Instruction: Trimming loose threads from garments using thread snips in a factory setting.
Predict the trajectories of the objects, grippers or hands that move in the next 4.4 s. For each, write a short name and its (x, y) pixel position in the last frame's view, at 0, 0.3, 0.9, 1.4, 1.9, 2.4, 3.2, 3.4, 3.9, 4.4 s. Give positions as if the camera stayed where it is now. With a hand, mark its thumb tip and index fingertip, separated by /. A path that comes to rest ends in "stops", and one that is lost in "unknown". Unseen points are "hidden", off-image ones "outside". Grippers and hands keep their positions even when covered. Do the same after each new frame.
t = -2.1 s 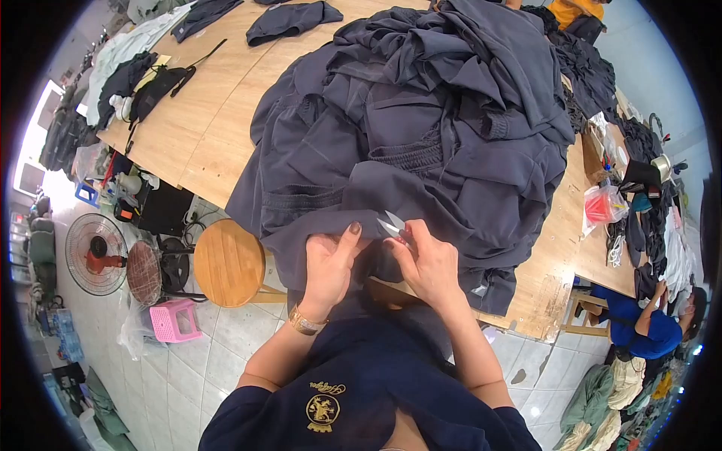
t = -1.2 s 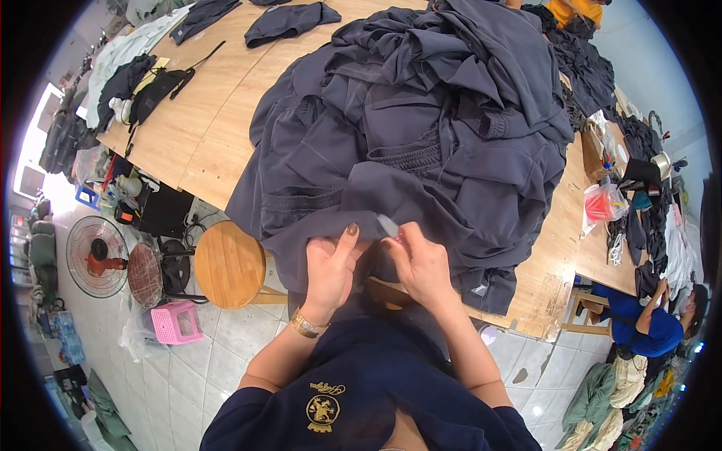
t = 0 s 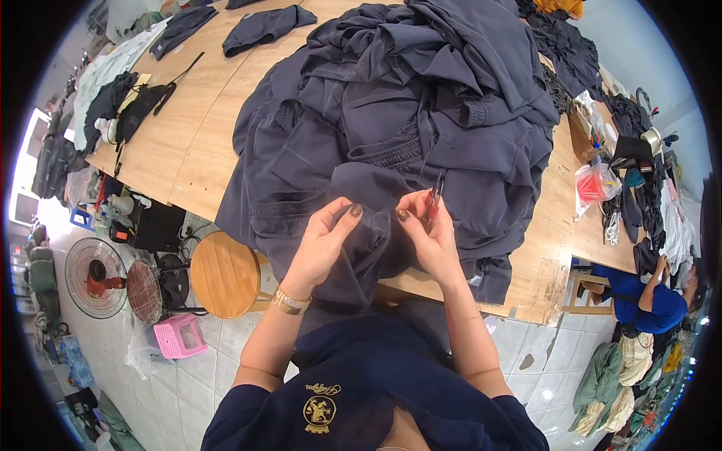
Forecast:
red-handled thread snips: (433, 201) (406, 239) (440, 225) (423, 207) (438, 198) (395, 225) (393, 227) (393, 229) (410, 210) (408, 231)
left hand: (357, 209)/(361, 221) (358, 208)/(359, 213) (353, 206)/(354, 202) (359, 223)/(374, 209) (368, 205)/(374, 208) (363, 198)/(373, 204) (372, 203)/(380, 207) (374, 201)/(380, 206) (360, 191)/(368, 200) (352, 208)/(358, 202)
right hand: (400, 214)/(421, 216) (378, 238)/(403, 239) (434, 230)/(430, 243) (400, 213)/(420, 216) (425, 202)/(424, 211) (382, 238)/(407, 235) (381, 242)/(412, 238) (383, 240)/(412, 237) (380, 231)/(382, 230) (399, 231)/(403, 236)

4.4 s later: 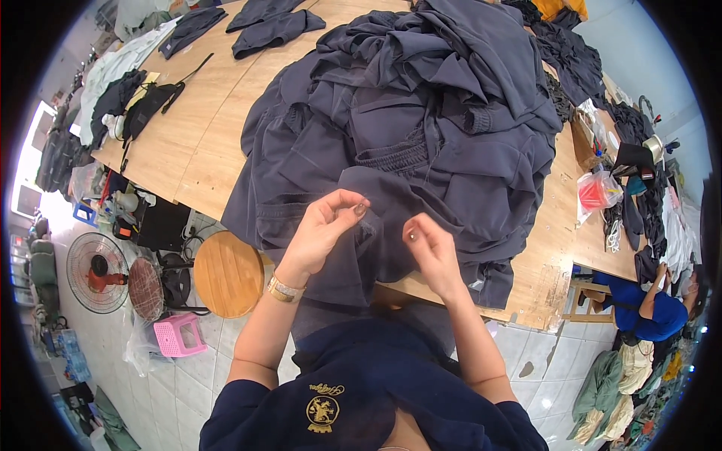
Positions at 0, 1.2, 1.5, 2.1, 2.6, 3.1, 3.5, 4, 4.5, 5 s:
red-handled thread snips: (413, 233) (401, 237) (400, 235) (400, 237) (398, 239) (412, 225) (403, 226) (406, 231) (400, 238) (404, 215)
left hand: (359, 209)/(365, 204) (368, 212)/(368, 199) (366, 210)/(366, 197) (369, 209)/(369, 196) (377, 211)/(377, 194) (362, 205)/(362, 189) (359, 208)/(360, 195) (354, 207)/(361, 197) (360, 210)/(364, 196) (361, 209)/(364, 195)
right hand: (404, 233)/(407, 238) (387, 244)/(411, 244) (387, 243)/(409, 241) (387, 245)/(410, 242) (386, 250)/(406, 244) (391, 231)/(405, 230) (387, 224)/(392, 217) (395, 235)/(411, 234) (388, 247)/(404, 239) (395, 219)/(392, 220)

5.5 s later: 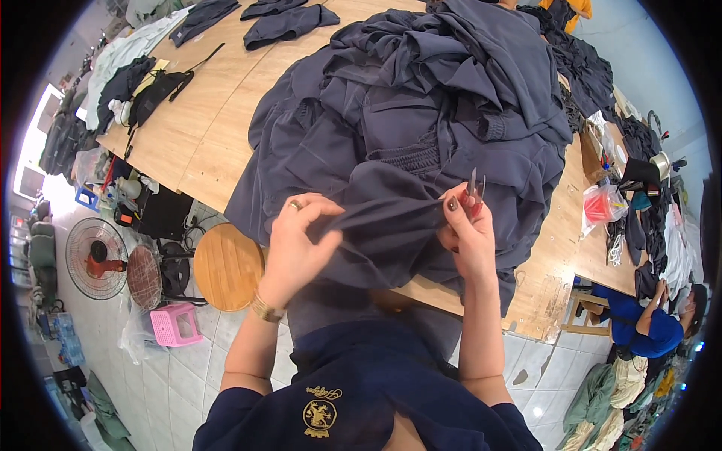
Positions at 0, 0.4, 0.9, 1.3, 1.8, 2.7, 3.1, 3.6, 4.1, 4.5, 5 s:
red-handled thread snips: (473, 196) (429, 210) (424, 219) (439, 215) (402, 244) (411, 239) (407, 241) (404, 242) (415, 233) (407, 230) (410, 226)
dark grey shorts: (378, 231) (371, 242) (376, 244) (372, 245) (370, 245) stops
left hand: (333, 231)/(336, 217) (364, 225)/(358, 188) (370, 226)/(362, 217) (365, 217)/(372, 204) (375, 237)/(382, 204) (377, 238)/(384, 204) (376, 238)/(377, 197) (380, 240)/(380, 187) (376, 239)/(371, 182) (380, 236)/(384, 205) (376, 232)/(378, 226)
right hand: (448, 201)/(445, 206) (412, 215)/(413, 223) (394, 231)/(398, 236) (420, 219)/(420, 231) (385, 249)/(408, 249) (394, 247)/(418, 245) (393, 249)/(416, 245) (395, 248)/(417, 242) (401, 241)/(423, 236) (382, 240)/(390, 230) (398, 234)/(408, 235)

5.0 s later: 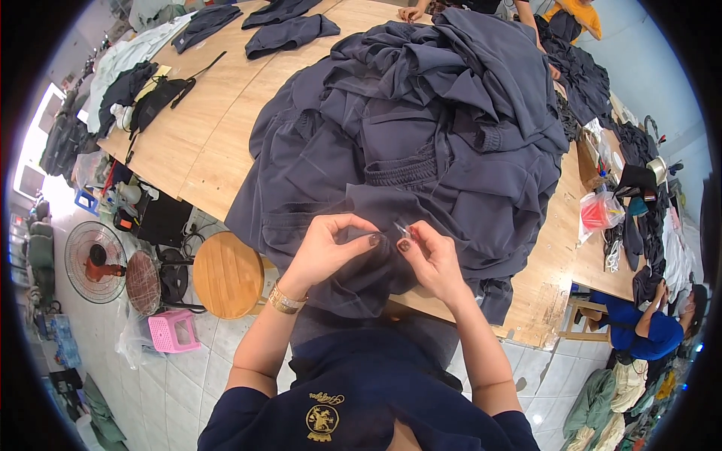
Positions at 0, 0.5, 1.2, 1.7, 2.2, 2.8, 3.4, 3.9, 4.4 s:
red-handled thread snips: (408, 236) (407, 244) (406, 248) (435, 232) (475, 221) (436, 248) (416, 247) stops
dark grey shorts: (367, 250) (367, 253) (366, 249) (361, 257) (128, 121) (333, 218) stops
left hand: (375, 241)/(377, 235) (374, 247)/(379, 237) (374, 254)/(383, 242) (349, 257)/(354, 238) unknown
right hand: (397, 243)/(406, 244) (394, 256)/(418, 246) (393, 261)/(418, 249) (426, 228)/(425, 240) (480, 224)/(459, 237) (426, 242)/(424, 249) (404, 254)/(421, 256) stops

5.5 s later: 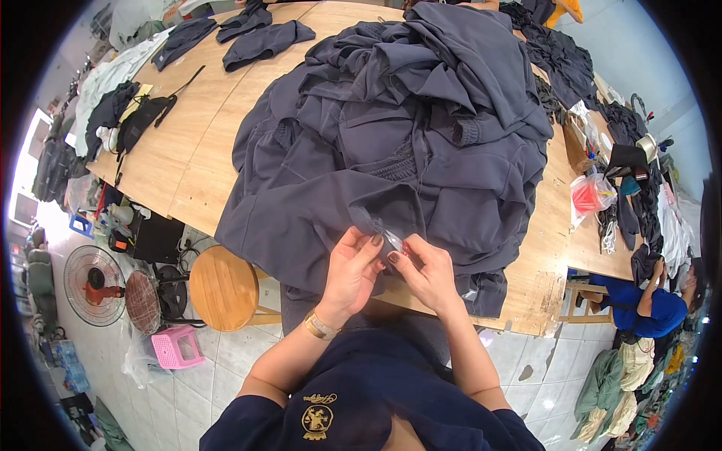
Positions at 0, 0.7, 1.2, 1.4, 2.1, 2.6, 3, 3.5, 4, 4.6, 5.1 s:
red-handled thread snips: (402, 247) (402, 249) (404, 247) (405, 247) (405, 251) (408, 246) (404, 249) (411, 245) (414, 250) (406, 251) (434, 240)

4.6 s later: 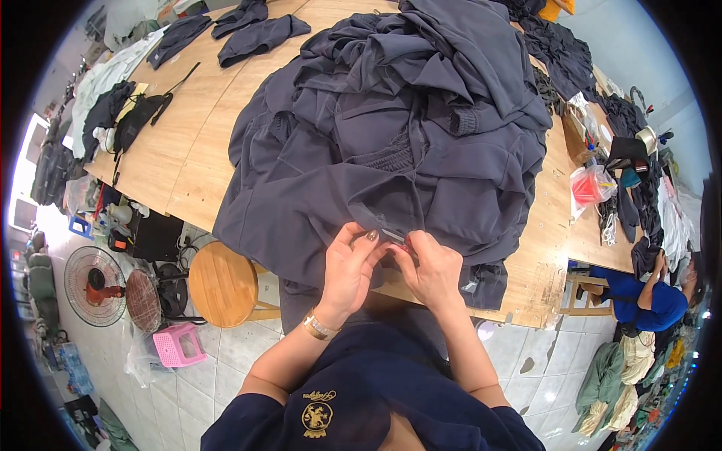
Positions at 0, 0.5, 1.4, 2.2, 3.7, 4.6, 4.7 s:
red-handled thread snips: (404, 242) (433, 231) (453, 214) (443, 222) (375, 226) (365, 238) (364, 238)
dark grey shorts: (314, 219) (315, 219) (314, 219) (320, 219) (284, 220) stops
left hand: (371, 235)/(373, 225) (367, 233)/(366, 225) (321, 231)/(322, 230) (321, 230)/(301, 219) (333, 228)/(329, 219) (337, 235)/(332, 226) (339, 236)/(333, 225)
right hand: (390, 248)/(412, 248) (428, 231)/(423, 243) (430, 213)/(440, 225) (418, 229)/(430, 232) (365, 234)/(382, 234) (352, 251)/(377, 245) (353, 250)/(377, 245)

